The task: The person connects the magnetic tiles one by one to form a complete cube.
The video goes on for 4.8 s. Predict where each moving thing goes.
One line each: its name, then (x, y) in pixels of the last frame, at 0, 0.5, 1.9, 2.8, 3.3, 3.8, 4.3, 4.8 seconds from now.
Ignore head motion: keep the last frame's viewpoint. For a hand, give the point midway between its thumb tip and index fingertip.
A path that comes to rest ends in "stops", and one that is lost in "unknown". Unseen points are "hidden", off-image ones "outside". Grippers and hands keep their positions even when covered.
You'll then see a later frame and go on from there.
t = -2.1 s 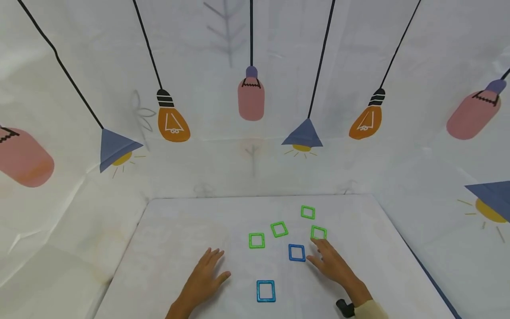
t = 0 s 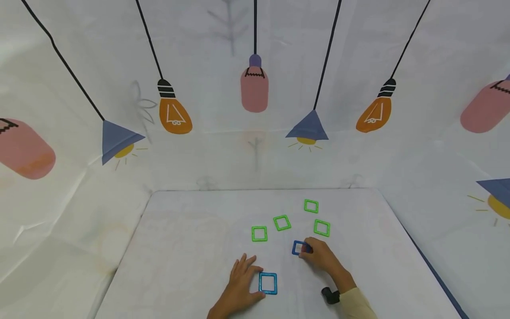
dark blue and purple square magnetic tile: (301, 248) (302, 252) (270, 269) (269, 268) (268, 269) (267, 268) (262, 265) (261, 264)
left hand: (265, 288) (265, 288) (263, 287) (264, 287) (267, 273) (266, 276) stops
right hand: (302, 256) (302, 261) (269, 278) (269, 277) (269, 276) (270, 275) (285, 250) (290, 231)

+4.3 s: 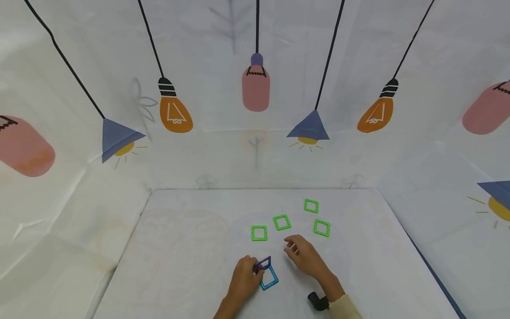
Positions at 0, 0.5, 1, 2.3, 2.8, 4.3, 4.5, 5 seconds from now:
green square magnetic tile: (282, 222) (282, 222) (282, 222) (286, 254) (280, 261) (276, 262) stops
left hand: (263, 275) (262, 274) (262, 273) (263, 273) (263, 273) (263, 274) (266, 275) (260, 259)
right hand: (286, 249) (290, 230) (283, 226) (286, 262) (280, 270) (276, 272) stops

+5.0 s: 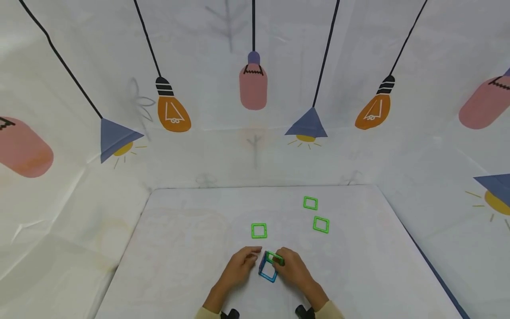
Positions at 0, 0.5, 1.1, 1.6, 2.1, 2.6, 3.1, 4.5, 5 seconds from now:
dark blue and purple square magnetic tile: (262, 263) (261, 265) (261, 268) (264, 271) (266, 273) stops
green square magnetic tile: (259, 230) (259, 230) (259, 230) (259, 231) (262, 232) (280, 230) (287, 250) (278, 257) (278, 256)
left hand: (259, 257) (265, 258) (261, 261) (261, 266) (263, 267) (263, 268) (264, 270) (265, 272) (261, 259)
right hand: (275, 267) (272, 265) (276, 237) (262, 230) (265, 238) (280, 238) (287, 258) (278, 266) (279, 265)

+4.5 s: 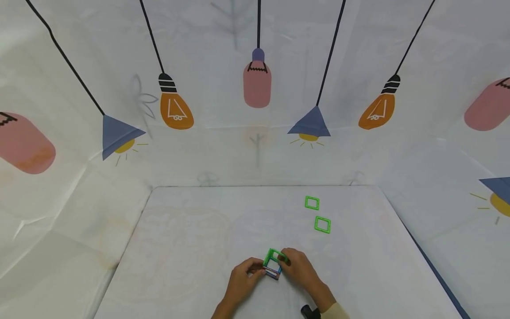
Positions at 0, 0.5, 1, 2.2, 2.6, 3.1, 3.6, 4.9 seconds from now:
dark blue and purple square magnetic tile: (271, 273) (270, 273) (271, 274) (276, 272) (278, 272) (282, 270) stops
green square magnetic tile: (267, 258) (267, 258) (267, 259) (266, 265) (267, 266) (271, 270) stops
green square magnetic tile: (323, 224) (323, 224) (323, 224) (323, 224) (324, 225) (323, 229) (306, 239) (286, 254)
left hand: (266, 271) (262, 259) (272, 256) (266, 260) (266, 261) (268, 266) stops
right hand: (280, 265) (280, 265) (279, 264) (329, 226) (328, 232) (325, 238) (305, 248) (289, 266)

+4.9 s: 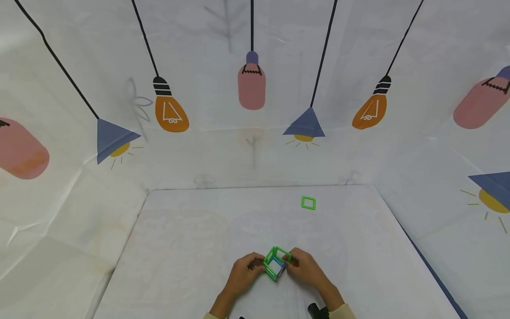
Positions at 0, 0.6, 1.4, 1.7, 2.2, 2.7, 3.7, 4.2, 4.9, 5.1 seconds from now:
dark blue and purple square magnetic tile: (281, 271) (284, 268) (284, 262) stops
green square magnetic tile: (283, 254) (280, 255) (274, 255) stops
green square magnetic tile: (308, 203) (308, 203) (308, 203) (308, 203) (308, 203) (309, 203) (308, 205) (304, 211) (284, 239) (279, 245)
right hand: (287, 266) (284, 266) (280, 259) (280, 259) (295, 243) (316, 209) (312, 208) (305, 214) (285, 244) (280, 250)

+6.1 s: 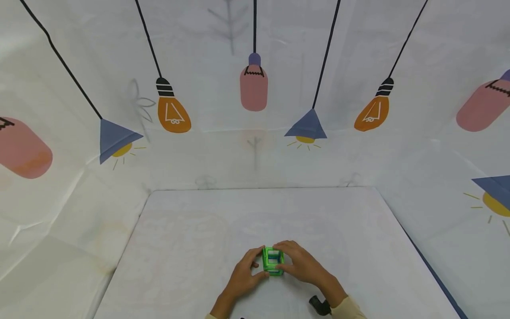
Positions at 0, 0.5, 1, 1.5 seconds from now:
left hand: (268, 264) (268, 264) (265, 262) (229, 245)
right hand: (276, 262) (277, 263) (280, 258) (321, 246)

